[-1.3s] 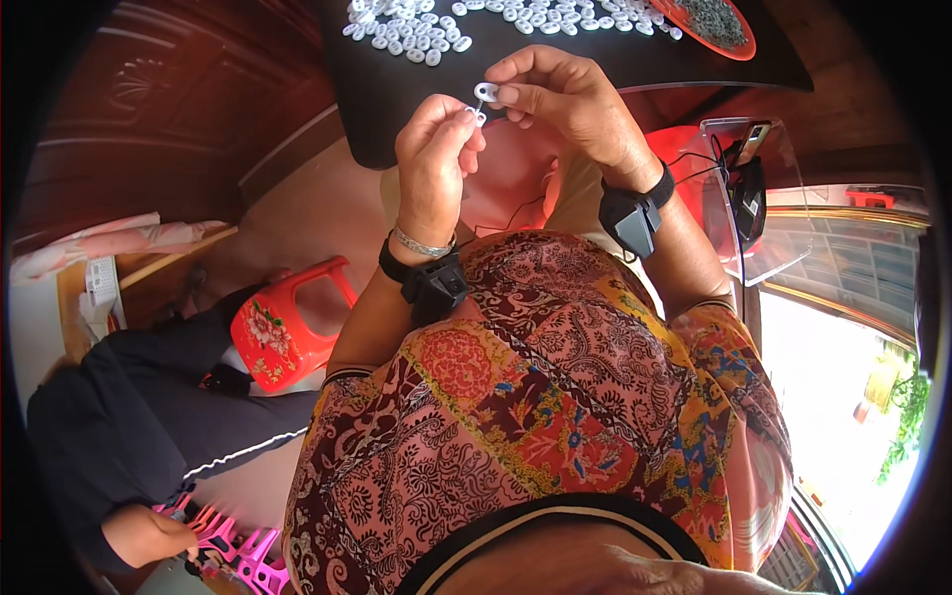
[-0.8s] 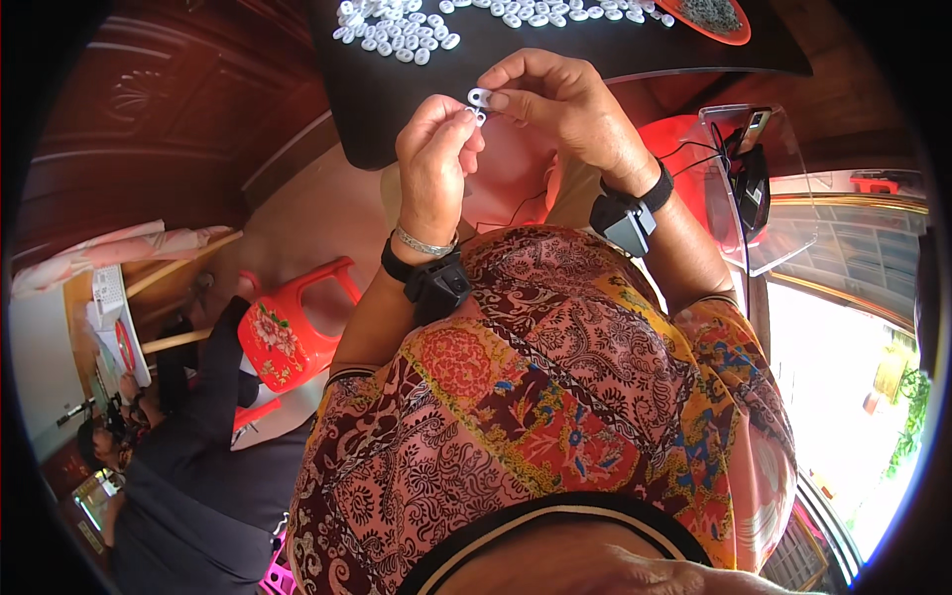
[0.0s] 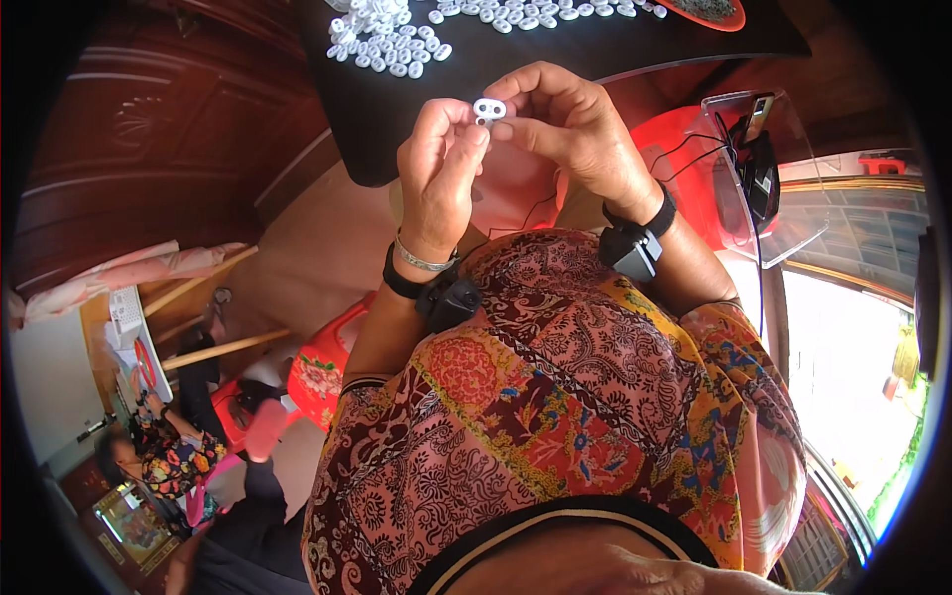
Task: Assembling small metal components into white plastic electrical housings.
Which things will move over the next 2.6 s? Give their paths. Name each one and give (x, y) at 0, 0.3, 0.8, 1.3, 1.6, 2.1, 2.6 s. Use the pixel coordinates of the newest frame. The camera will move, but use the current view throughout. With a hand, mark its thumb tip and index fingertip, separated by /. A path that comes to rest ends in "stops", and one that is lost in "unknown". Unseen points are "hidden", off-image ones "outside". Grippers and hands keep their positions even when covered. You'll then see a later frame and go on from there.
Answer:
white oval plastic housing: (489, 109) (475, 122) (459, 130) (455, 143) (452, 143) (449, 149) (434, 169)
white plastic insert with metal spring: (482, 123) (471, 138) (463, 144) (460, 155) (458, 156) hidden hidden
left hand: (480, 126)/(479, 121) (467, 143)/(459, 115) (457, 144)/(446, 117) (459, 159)/(448, 129) (463, 159)/(447, 131) (458, 162)/(444, 135) (441, 183)/(427, 147)
right hand: (505, 132)/(491, 100) (496, 143)/(478, 111) (476, 157)/(454, 119) (476, 166)/(448, 130) (474, 164)/(444, 131) (470, 161)/(441, 135) (453, 180)/(433, 155)

